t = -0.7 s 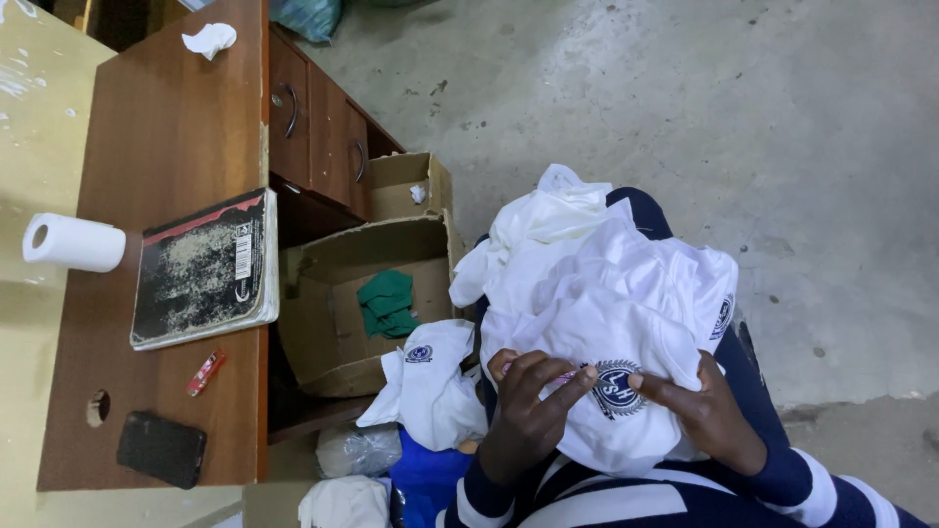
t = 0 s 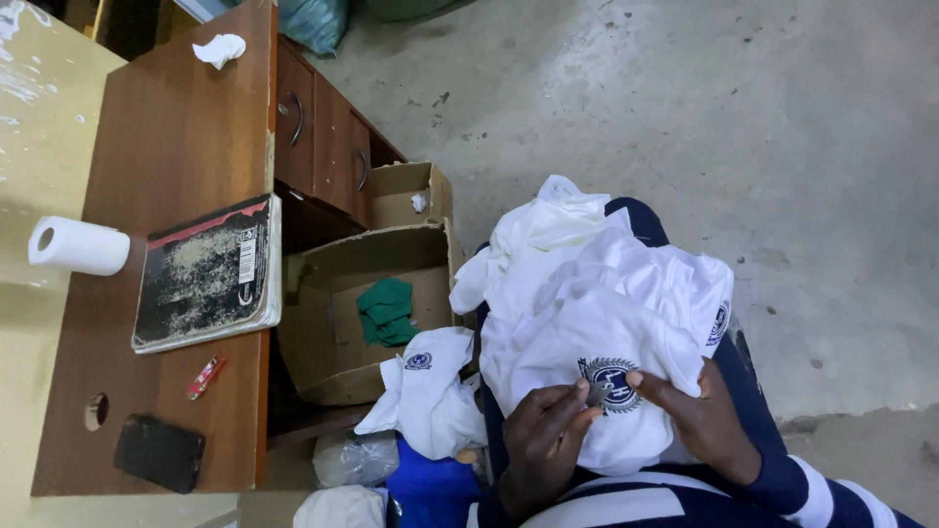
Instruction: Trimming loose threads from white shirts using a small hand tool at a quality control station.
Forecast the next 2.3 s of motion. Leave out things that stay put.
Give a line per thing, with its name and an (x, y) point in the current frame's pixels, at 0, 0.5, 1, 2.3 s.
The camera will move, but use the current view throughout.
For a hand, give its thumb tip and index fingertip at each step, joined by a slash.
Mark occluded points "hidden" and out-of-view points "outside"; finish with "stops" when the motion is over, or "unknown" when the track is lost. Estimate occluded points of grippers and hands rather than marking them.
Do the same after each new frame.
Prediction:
right hand: (629, 377)/(620, 350) (631, 379)/(625, 369) (636, 372)/(629, 347) (645, 398)/(646, 362)

